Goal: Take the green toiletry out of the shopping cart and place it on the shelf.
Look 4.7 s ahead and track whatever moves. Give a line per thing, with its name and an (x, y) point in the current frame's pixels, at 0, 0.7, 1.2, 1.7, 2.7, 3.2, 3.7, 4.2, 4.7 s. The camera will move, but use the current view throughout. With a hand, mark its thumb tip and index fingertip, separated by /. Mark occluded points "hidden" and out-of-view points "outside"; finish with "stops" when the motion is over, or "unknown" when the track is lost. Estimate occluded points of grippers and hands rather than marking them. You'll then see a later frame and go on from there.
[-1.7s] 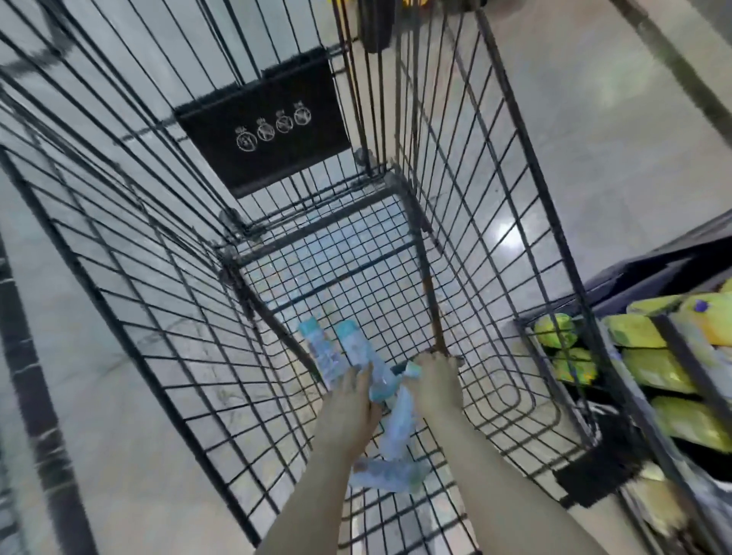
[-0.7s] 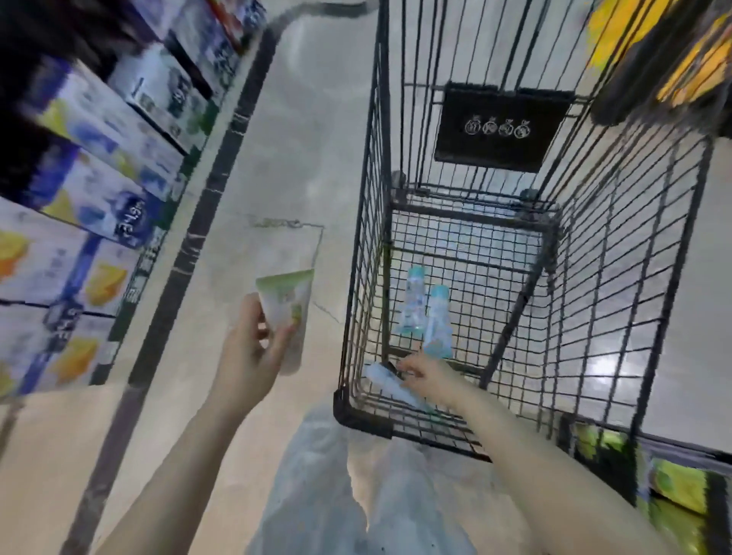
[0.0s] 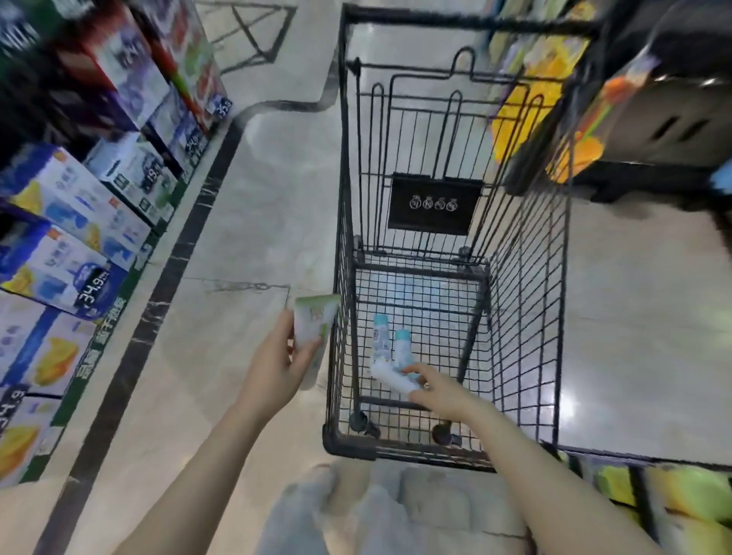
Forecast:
green and white tube: (312, 335) outside hidden hidden hidden hidden hidden hidden hidden
green and white tube: (397, 380) outside hidden hidden hidden hidden hidden hidden hidden
left hand: (319, 336)/(313, 326) (572, 553)/(570, 512) unknown
right hand: (408, 393)/(401, 367) outside unknown

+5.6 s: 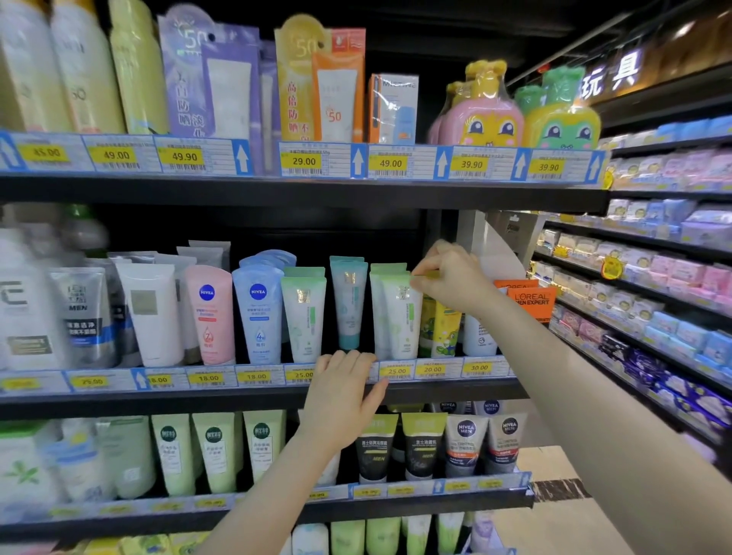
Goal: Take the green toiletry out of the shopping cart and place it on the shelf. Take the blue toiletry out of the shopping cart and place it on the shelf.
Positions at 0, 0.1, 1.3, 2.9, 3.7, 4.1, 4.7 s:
left hand: (383, 375)/(375, 363) (383, 375)/(375, 364) outside unknown
right hand: (413, 276)/(410, 276) (413, 277)/(410, 275) outside unknown

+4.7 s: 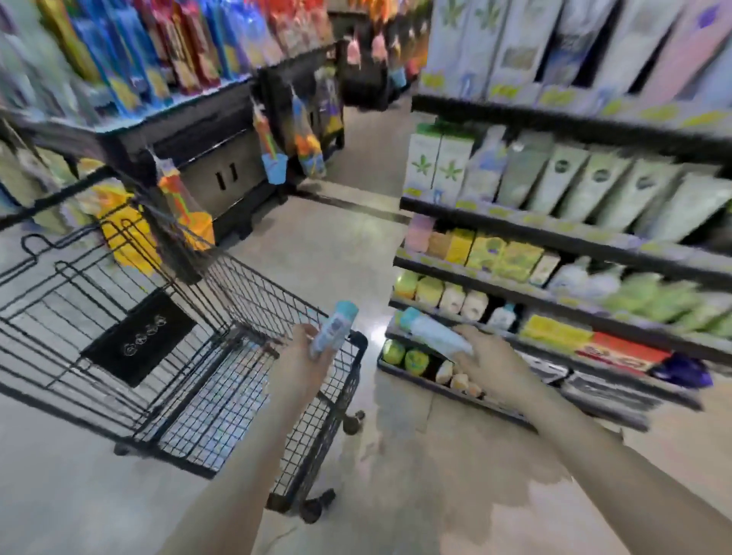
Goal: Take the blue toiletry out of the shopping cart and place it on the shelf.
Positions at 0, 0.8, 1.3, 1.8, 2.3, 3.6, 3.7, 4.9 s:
light blue tube with teal cap: (437, 334) outside outside outside outside outside outside hidden
light blue tube with teal cap: (332, 331) (692, 234) outside outside outside outside outside outside
left hand: (333, 345)/(316, 337) (688, 247)/(666, 228) (728, 162)/(731, 140) (726, 150)/outside (731, 147)/outside outside outside outside
right hand: (456, 353)/(451, 331) outside outside outside outside outside outside outside

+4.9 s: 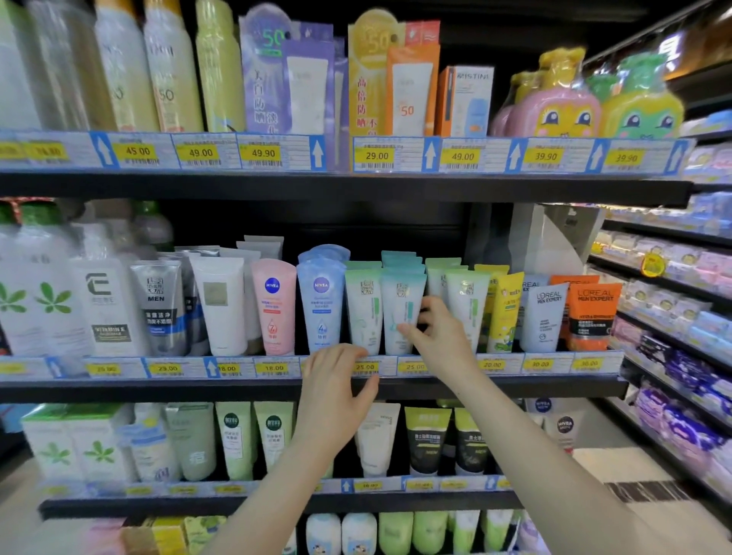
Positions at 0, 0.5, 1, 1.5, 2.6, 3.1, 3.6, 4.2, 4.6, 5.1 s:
green and white tube: (467, 309) (467, 309) (467, 309) (467, 309) (467, 309) (467, 309) (458, 310) (451, 309) stops
left hand: (374, 374)/(367, 352) (369, 343)/(348, 328) (369, 339)/(349, 327) (331, 296)/(318, 258) (377, 343)/(350, 337) (417, 351)/(389, 337) (412, 348)/(387, 328) (413, 349)/(387, 328) (451, 354)/(431, 331) (510, 326)/(484, 301)
right hand: (401, 322)/(408, 304) (397, 328)/(417, 301) (389, 337)/(418, 294) (364, 273)/(361, 271) (387, 336)/(419, 328) (458, 341)/(492, 330) (447, 336)/(472, 342) (435, 336)/(462, 345) (474, 337)/(500, 328) (559, 303)/(557, 281)

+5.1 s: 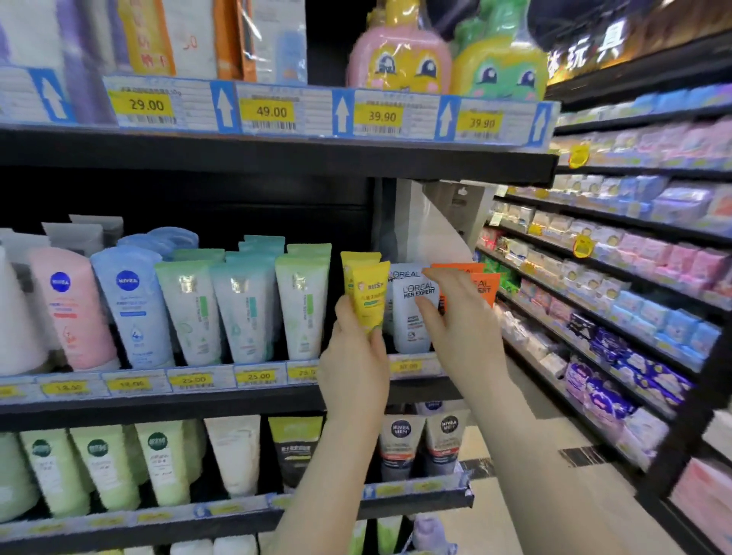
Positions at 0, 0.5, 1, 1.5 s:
pale blue L'Oreal tube: (414, 314) (404, 327) (413, 313) (409, 313)
right hand: (423, 297)/(424, 271) (382, 265)/(373, 255) (420, 278)/(413, 279) (415, 276)/(408, 279)

